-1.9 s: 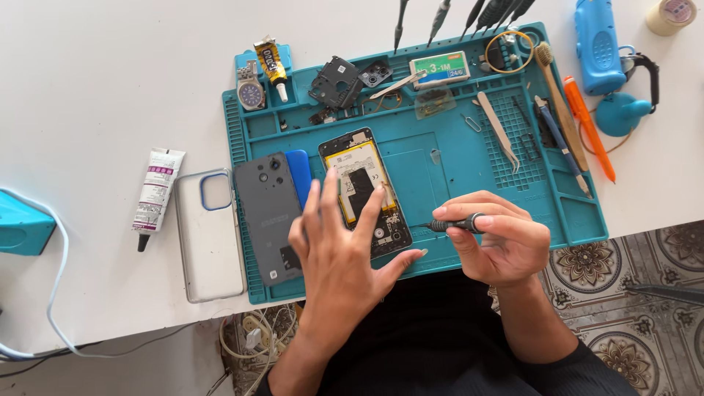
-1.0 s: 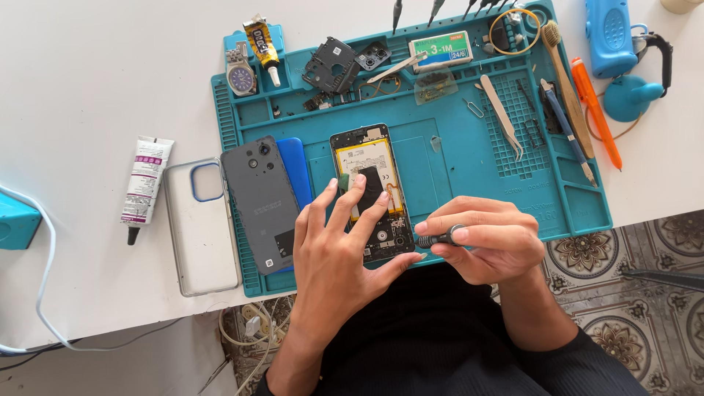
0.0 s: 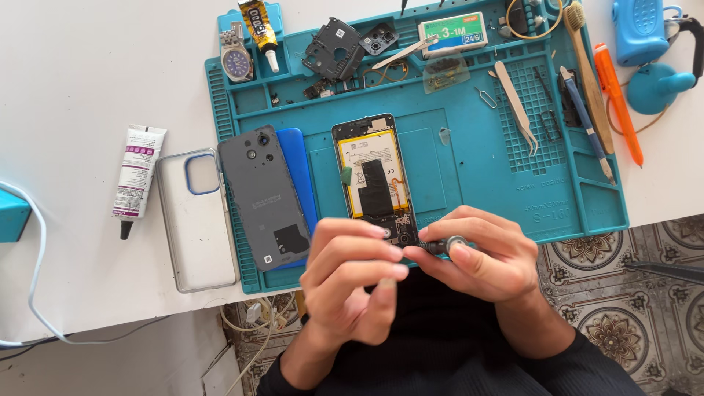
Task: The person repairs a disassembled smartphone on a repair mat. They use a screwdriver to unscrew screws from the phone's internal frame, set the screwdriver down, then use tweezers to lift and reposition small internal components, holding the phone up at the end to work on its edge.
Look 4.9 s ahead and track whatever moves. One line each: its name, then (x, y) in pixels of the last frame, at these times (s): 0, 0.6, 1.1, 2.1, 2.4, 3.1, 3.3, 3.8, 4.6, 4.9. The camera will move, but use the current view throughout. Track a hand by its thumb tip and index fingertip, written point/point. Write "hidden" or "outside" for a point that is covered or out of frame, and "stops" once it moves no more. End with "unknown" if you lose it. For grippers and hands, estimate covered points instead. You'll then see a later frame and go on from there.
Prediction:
dark grey precision screwdriver: (442, 246) (429, 261) (432, 266) (447, 269) (443, 262) (452, 263) (449, 254) (468, 222) (447, 228) (446, 236)
left hand: (393, 268)/(396, 264) (382, 260)/(385, 256) (402, 312)/(411, 232) (425, 307)/(417, 222) (425, 299)/(421, 220) (374, 246)/(392, 243) (387, 256)/(398, 252) (383, 253)/(395, 254) (419, 247)/(417, 201) (401, 251)/(400, 196)
right hand: (405, 248)/(445, 242) (392, 246)/(431, 263) (438, 279)/(445, 283) (444, 286)/(494, 279) (438, 283)/(460, 273) (446, 280)/(481, 271) (453, 274)/(468, 247) (458, 225)/(497, 204) (435, 233)/(458, 216) (449, 247)/(454, 234)

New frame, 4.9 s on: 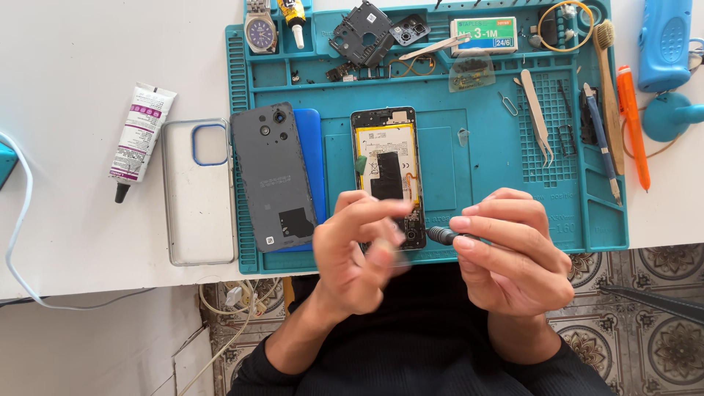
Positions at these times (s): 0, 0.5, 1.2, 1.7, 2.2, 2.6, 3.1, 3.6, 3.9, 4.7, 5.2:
dark grey precision screwdriver: (451, 236) (450, 236) (450, 233) (447, 229) (446, 230) (447, 220) (435, 229) (431, 227) (425, 230) (432, 230) (439, 232)
left hand: (404, 246)/(407, 191) (413, 265)/(410, 215) (371, 247)/(366, 234) (377, 245)/(378, 240) (377, 244)/(378, 241) (437, 246)/(431, 235) (413, 242)/(424, 208) (383, 251)/(406, 204) (392, 246)/(396, 213) (395, 253)/(402, 222) (354, 250)/(372, 246)
right hand: (454, 248)/(460, 236) (452, 246)/(459, 237) (448, 247)/(457, 237) (450, 238)/(459, 225) (456, 237)/(462, 225) (455, 215)/(463, 205) (440, 239)/(443, 222) (431, 246)/(432, 231) (429, 243)/(429, 231) (438, 242)/(440, 229) (447, 244)/(449, 231)

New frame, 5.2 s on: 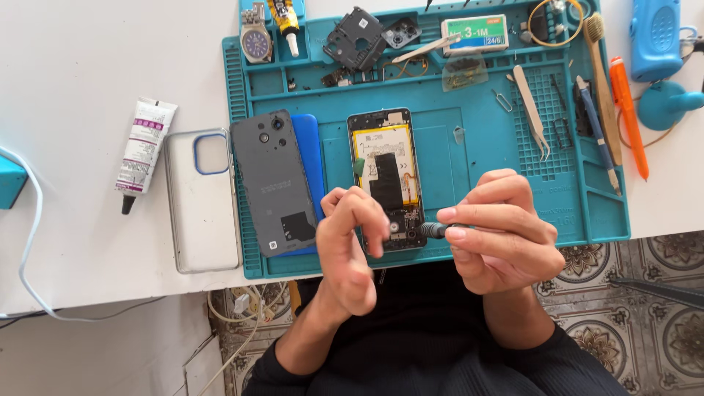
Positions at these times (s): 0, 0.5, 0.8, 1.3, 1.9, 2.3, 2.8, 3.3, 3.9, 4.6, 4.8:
dark grey precision screwdriver: (440, 230) (445, 231) (445, 231) (459, 216) (453, 204) (449, 207) (441, 209) (441, 213) (444, 213) (453, 219) (449, 221)
left hand: (356, 251)/(375, 247) (415, 269)/(412, 210) (433, 282)/(417, 197) (397, 241)/(406, 218) (397, 238)/(407, 219) (398, 237)/(407, 217) (403, 231)/(397, 164) (418, 246)/(405, 184) (417, 246)/(390, 238) (379, 236)/(363, 257) (377, 237)/(362, 256)
right hand: (449, 242)/(450, 229) (449, 247)/(454, 231) (453, 247)/(455, 232) (475, 230)/(481, 211) (466, 213)/(473, 197) (465, 211)/(471, 197) (455, 213)/(456, 196) (448, 219)/(450, 208) (451, 222)/(454, 209) (465, 232)/(470, 213) (460, 230)/(466, 215)

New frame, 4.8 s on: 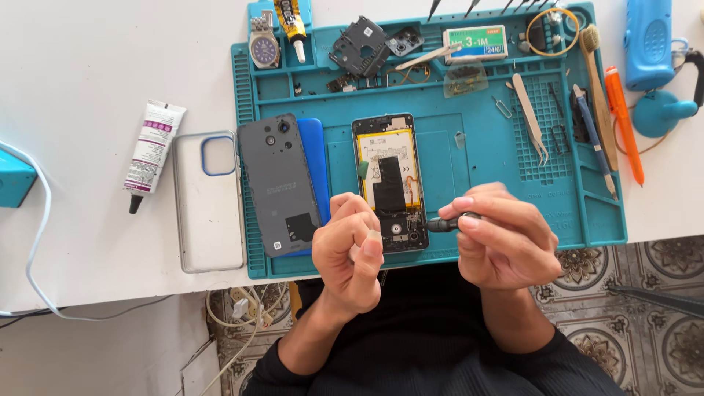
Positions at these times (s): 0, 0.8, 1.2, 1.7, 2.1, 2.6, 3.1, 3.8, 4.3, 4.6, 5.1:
dark grey precision screwdriver: (450, 223) (438, 215) (435, 215) (428, 217) (402, 218) (411, 211) (409, 216) (425, 217) (453, 211) (491, 213) (489, 209)
left hand: (379, 238)/(364, 258) (377, 239)/(366, 261) (376, 239)/(366, 261) (382, 235)/(369, 256) (366, 219)/(369, 199) (394, 274)/(370, 198) (386, 273)/(374, 241) (368, 266)/(372, 246) (389, 245)/(390, 239) (457, 233)/(443, 203) (443, 228)/(447, 214)
right hand: (461, 233)/(467, 218) (450, 223)/(460, 211) (445, 223)/(454, 211) (438, 221)/(443, 212) (405, 233)/(410, 219) (414, 211)/(418, 200) (410, 226)/(414, 218) (428, 224)/(438, 212) (476, 217)/(483, 198) (522, 219)/(526, 199) (511, 219)/(516, 201)

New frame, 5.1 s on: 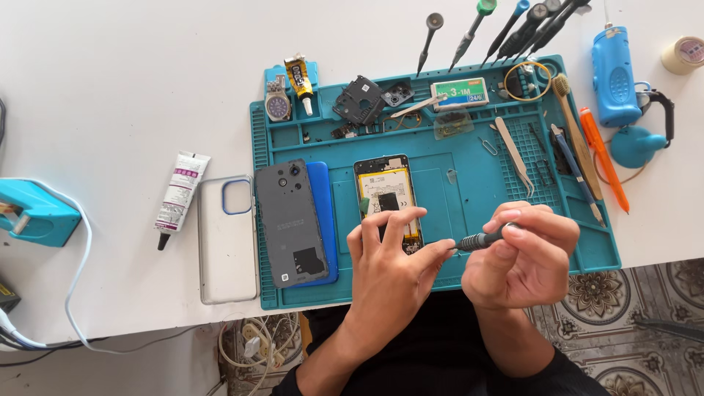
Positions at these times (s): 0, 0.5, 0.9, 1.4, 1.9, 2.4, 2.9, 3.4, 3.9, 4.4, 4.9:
dark grey precision screwdriver: (485, 239) (452, 243) (409, 263) (434, 241) (405, 235) (402, 233) (395, 239) (395, 244) (395, 252) (401, 248) (401, 250)
left hand: (446, 258)/(449, 246) (439, 258)/(433, 244) (415, 269)/(405, 258) (348, 281)/(354, 289) (358, 279)/(362, 293) (357, 278)/(363, 291) (358, 276)/(362, 290) (354, 276)/(360, 289) (368, 279)/(369, 252) (331, 309)/(356, 293) (350, 293)/(361, 212)
right hand: (505, 247)/(510, 230) (477, 245)/(484, 223) (389, 267)/(409, 264) (414, 250)/(450, 226) (392, 248)/(417, 219) (390, 243)/(410, 219) (378, 246)/(404, 230) (381, 250)/(401, 239) (407, 267)/(407, 249) (408, 254)/(415, 245) (407, 262)/(413, 250)

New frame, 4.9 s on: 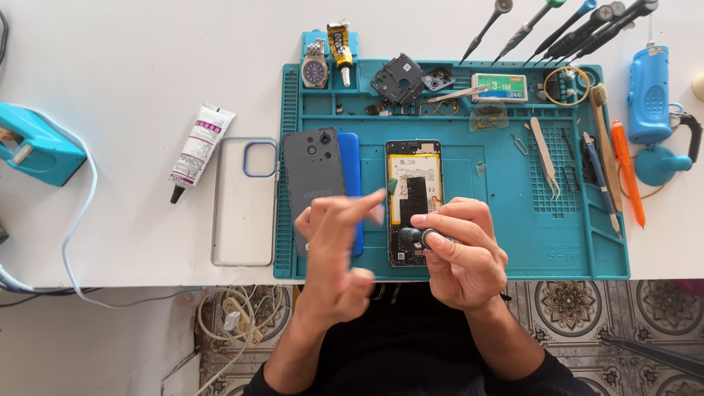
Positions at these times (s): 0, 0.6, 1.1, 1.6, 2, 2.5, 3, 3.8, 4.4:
dark grey precision screwdriver: (419, 235) (426, 234) (428, 230) (428, 229) (418, 230) (408, 229) (414, 235) (424, 243) (416, 259)
left hand: (372, 269)/(382, 192) (365, 259)/(377, 258) (365, 258)/(379, 258) (387, 261)/(387, 248) (400, 283)/(395, 254) (372, 276)/(364, 273) (374, 271)/(365, 273) (366, 261)/(366, 271) (398, 269)/(392, 259)
right hand: (423, 248)/(432, 236) (437, 243)/(451, 234) (435, 241)/(449, 232) (434, 239)/(450, 232) (423, 238)/(435, 225) (409, 235)/(418, 226) (424, 242)/(435, 231) (435, 248)/(446, 237) (423, 274)/(431, 261)

